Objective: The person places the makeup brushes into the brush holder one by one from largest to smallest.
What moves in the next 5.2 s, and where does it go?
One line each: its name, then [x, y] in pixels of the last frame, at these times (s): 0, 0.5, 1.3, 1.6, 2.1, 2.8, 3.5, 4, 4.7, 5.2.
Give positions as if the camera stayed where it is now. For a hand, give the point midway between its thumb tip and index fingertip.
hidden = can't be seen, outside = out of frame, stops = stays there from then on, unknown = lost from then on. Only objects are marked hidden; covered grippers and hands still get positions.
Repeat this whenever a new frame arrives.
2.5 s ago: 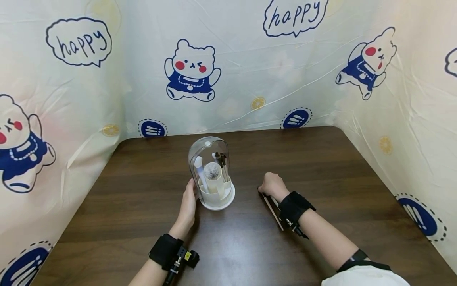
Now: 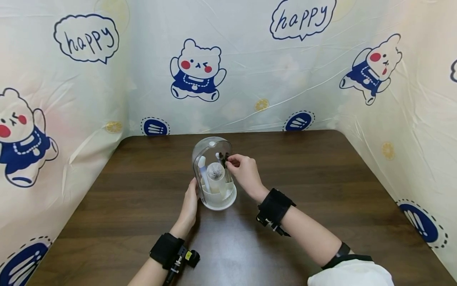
thin pale lavender makeup brush: [282, 213] [282, 213] [282, 213] [282, 213] [282, 213] [285, 214] [285, 212] [273, 189] [244, 170] [232, 175]
right hand: [220, 162] [220, 163] [222, 163] [235, 162] [261, 184] [269, 202] [268, 200] [261, 174] [237, 158] [225, 166]

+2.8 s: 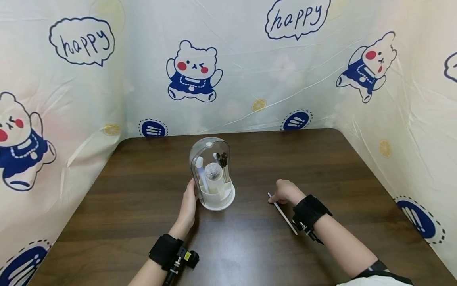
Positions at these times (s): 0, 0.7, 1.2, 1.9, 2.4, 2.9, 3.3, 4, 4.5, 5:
thin pale lavender makeup brush: [282, 213] [282, 211] [269, 188] [240, 169] [228, 175] [225, 183] stops
right hand: [267, 202] [266, 199] [259, 174] [234, 158] [222, 166] [217, 172] [217, 173] [219, 173] stops

